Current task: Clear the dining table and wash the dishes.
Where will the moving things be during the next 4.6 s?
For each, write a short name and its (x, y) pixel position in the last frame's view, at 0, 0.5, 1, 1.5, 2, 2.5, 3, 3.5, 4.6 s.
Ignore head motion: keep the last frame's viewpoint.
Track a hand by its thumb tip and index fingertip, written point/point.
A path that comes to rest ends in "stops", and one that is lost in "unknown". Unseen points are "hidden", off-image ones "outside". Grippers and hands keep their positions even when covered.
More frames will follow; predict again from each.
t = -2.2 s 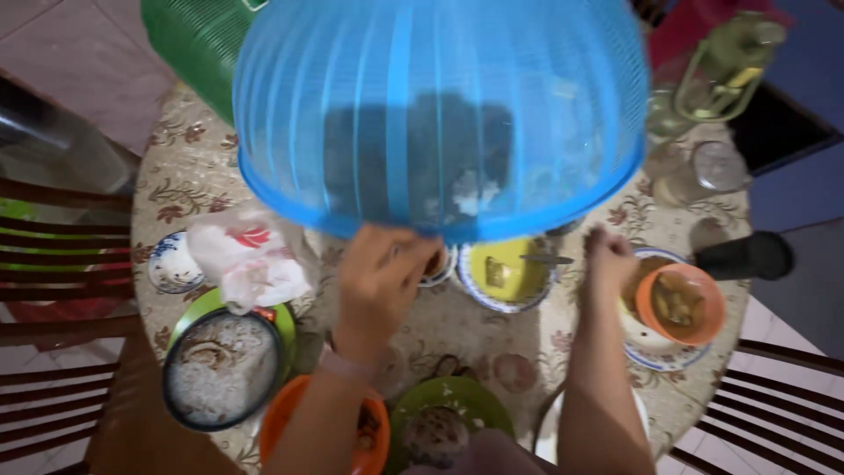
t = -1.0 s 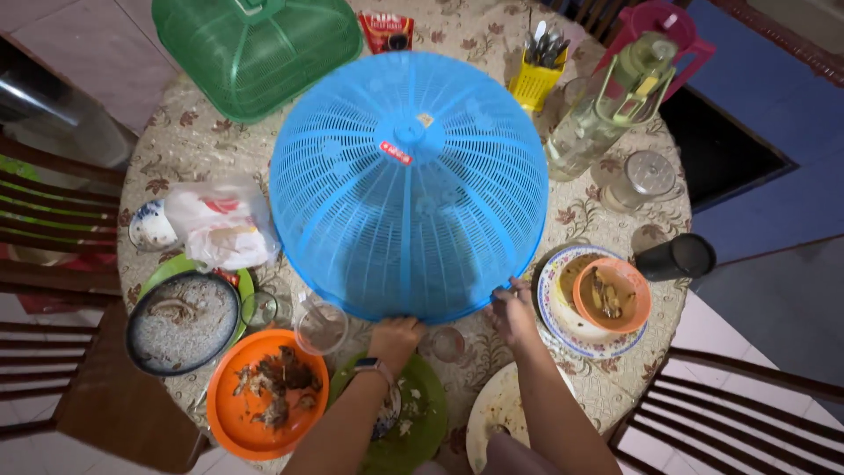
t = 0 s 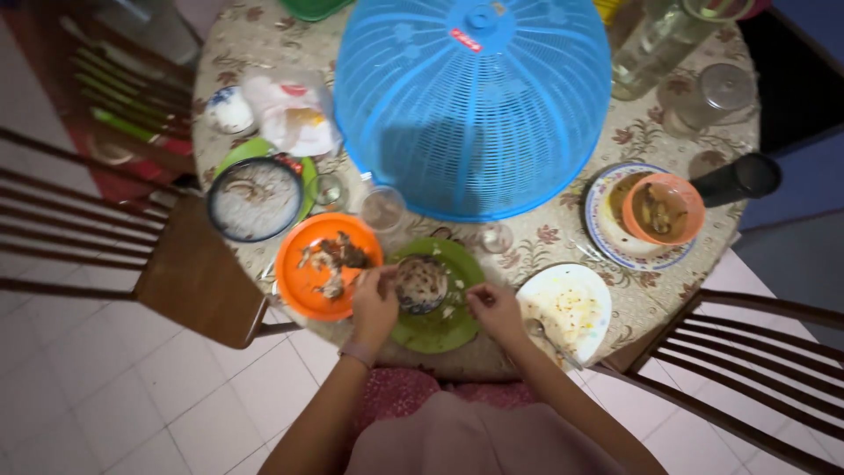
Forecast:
small blue-and-white patterned bowl: (421, 284) (427, 282) (428, 289) (453, 287) (446, 285) (426, 283) (477, 286) (562, 303) (564, 310)
green plastic plate: (433, 297) (433, 297) (433, 297) (433, 297) (433, 297) (433, 297) (433, 297) (433, 297) (446, 314)
metal spoon: hidden hidden (456, 298) (456, 298) (456, 298) (456, 298) (456, 298) (456, 298) (483, 327)
left hand: (388, 282)/(391, 268) (404, 303)/(395, 276) (397, 301)/(410, 281) (414, 310)/(430, 272) (425, 311)/(429, 307) (405, 284)/(415, 256) (459, 282)/(467, 259) (538, 308)/(537, 284) (402, 332)/(400, 304)
right hand: (471, 296)/(470, 293) (450, 298)/(459, 287) (443, 316)/(441, 308) (463, 313)/(463, 308) (459, 307)/(462, 299) (448, 307)/(455, 297) (498, 314)/(503, 291) (571, 327)/(578, 311) (506, 335)/(506, 323)

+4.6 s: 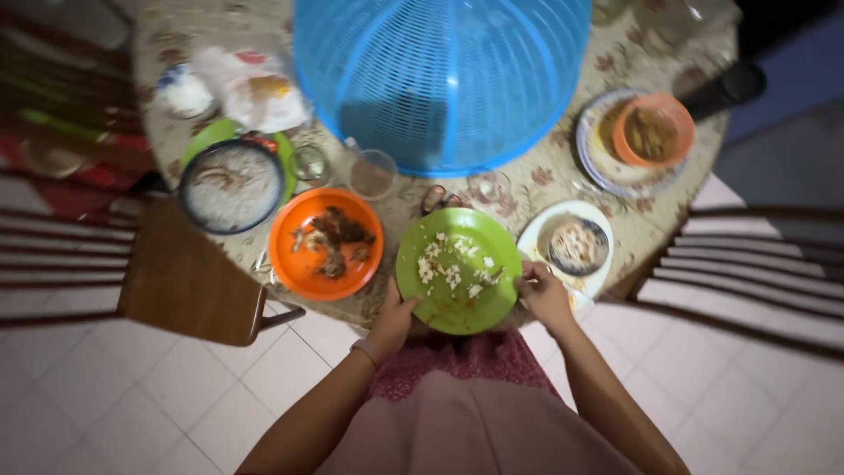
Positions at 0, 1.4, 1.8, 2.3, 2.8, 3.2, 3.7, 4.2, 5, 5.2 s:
green plastic plate: (459, 270) (296, 266) (279, 266) (289, 259) (286, 264) (277, 270) (275, 274) (271, 277) (257, 274) (257, 274)
metal spoon: (498, 276) (325, 275) (341, 239) (315, 246) (321, 239) (320, 238) (323, 236) (315, 235) (325, 245) (325, 246)
left hand: (419, 295)/(411, 269) (267, 298)/(258, 275) (248, 285)/(245, 262) (257, 271)/(261, 254) (253, 271)/(260, 253) (246, 274)/(253, 256) (247, 273)/(251, 255) (242, 275)/(246, 258) (227, 272)/(229, 255) (226, 273)/(228, 256)
right hand: (521, 280)/(518, 268) (340, 328)/(345, 301) (369, 256)/(365, 252) (340, 271)/(332, 263) (350, 265)/(342, 256) (343, 258)/(340, 253) (333, 259)/(332, 250) (333, 251)/(331, 243) (331, 277)/(328, 260) (331, 283)/(328, 256)

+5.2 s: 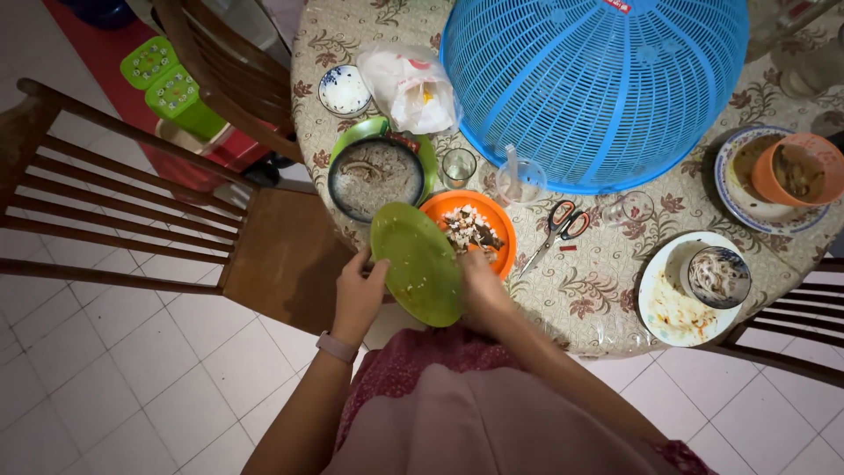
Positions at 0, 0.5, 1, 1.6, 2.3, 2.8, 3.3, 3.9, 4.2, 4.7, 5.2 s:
green plastic plate: (418, 264) (416, 253) (415, 252) (412, 255) (420, 260) (424, 271) (419, 267) (385, 246) (397, 249) (398, 239) (399, 240)
metal spoon: (467, 247) (475, 249) (475, 250) (472, 263) (430, 248) (461, 241) (414, 255) (491, 254) stops
left hand: (386, 260)/(382, 245) (381, 250)/(380, 237) (380, 251)/(381, 238) (375, 252)/(380, 241) (384, 257)/(389, 244) (394, 268)/(390, 248) (389, 271)/(385, 251) (339, 257)/(347, 247) (351, 255)/(359, 242) stops
right hand: (462, 284)/(460, 258) (490, 284)/(482, 261) (461, 287)/(469, 275) (464, 305)/(472, 277) (448, 272)/(442, 268) (454, 264)/(450, 254) (452, 261)/(446, 272) (505, 276)/(502, 259) (514, 278)/(512, 260) (518, 285)/(518, 270) (519, 280)/(518, 269)

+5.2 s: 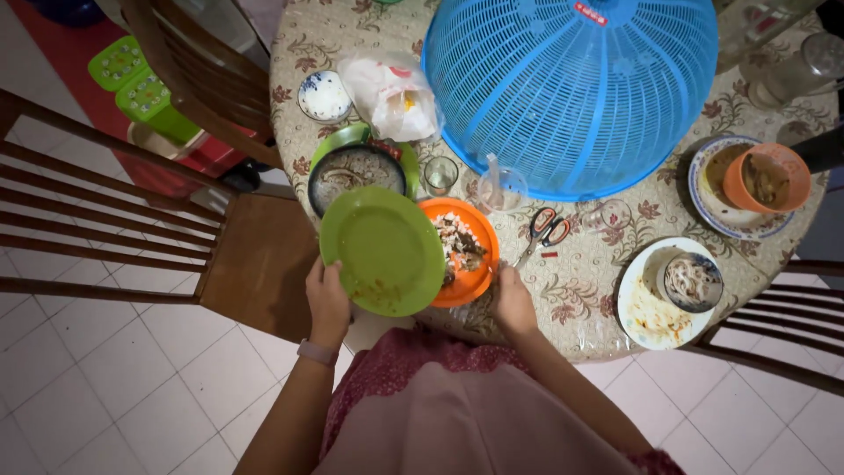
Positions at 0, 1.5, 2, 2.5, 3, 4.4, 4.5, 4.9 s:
green plastic plate: (381, 251) (652, 293) outside outside outside outside outside outside
left hand: (335, 263)/(345, 252) (604, 300)/(609, 285) outside outside outside outside outside outside
right hand: (502, 287)/(501, 277) (695, 358)/(677, 346) outside outside outside outside outside outside

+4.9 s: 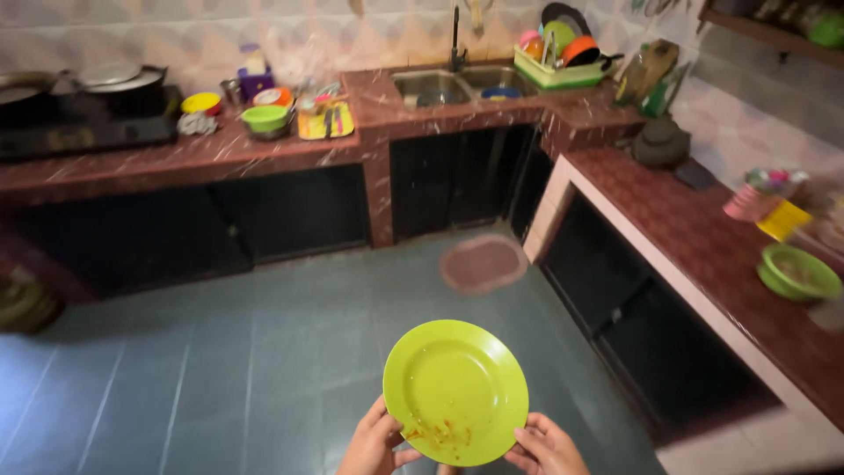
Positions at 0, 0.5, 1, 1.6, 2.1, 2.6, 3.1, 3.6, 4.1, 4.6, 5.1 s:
green plastic plate: (455, 392) (429, 183) (458, 106) (452, 78) (448, 83) (444, 84) (450, 85) (460, 93) (447, 83) (451, 86) (395, 92)
left hand: (398, 410)/(405, 386) (401, 209)/(399, 202) (432, 115)/(438, 117) (436, 94)/(437, 95) (436, 98)/(437, 100) (434, 101)/(435, 102) (435, 107)/(438, 108) (435, 115)/(443, 115) (442, 95)/(434, 99) (440, 104)/(445, 107) (375, 111)/(369, 110)
right hand: (517, 425)/(512, 421) (470, 201)/(467, 202) (486, 135)/(487, 135) (475, 71)/(473, 73) (452, 84)/(449, 85) (456, 81)/(455, 86) (456, 90)/(451, 91) (473, 90)/(473, 93) (461, 90)/(459, 93) (466, 76)/(462, 81) (414, 98)/(412, 97)

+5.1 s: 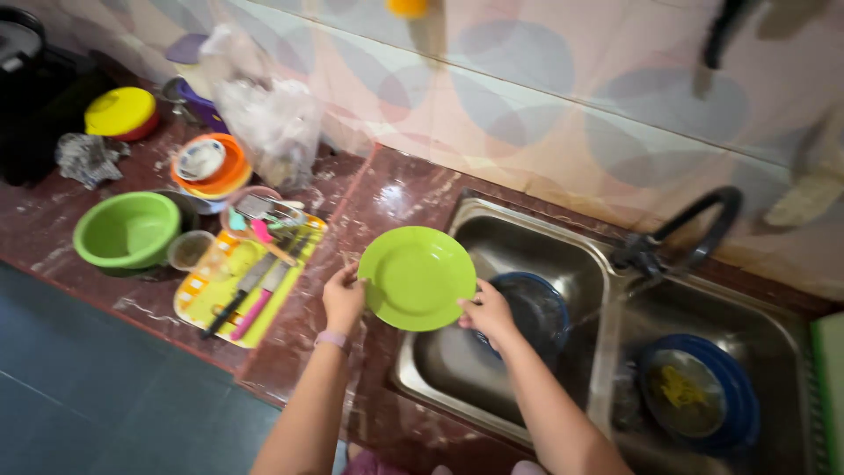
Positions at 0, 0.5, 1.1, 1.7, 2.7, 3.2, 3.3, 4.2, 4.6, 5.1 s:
green plastic plate: (417, 277) (379, 261) (379, 261) hidden hidden hidden hidden hidden hidden hidden
left hand: (364, 280)/(359, 268) (362, 276)/(356, 260) outside unknown
right hand: (460, 302)/(468, 280) (399, 281)/(412, 282) (181, 472)/(169, 448) outside unknown

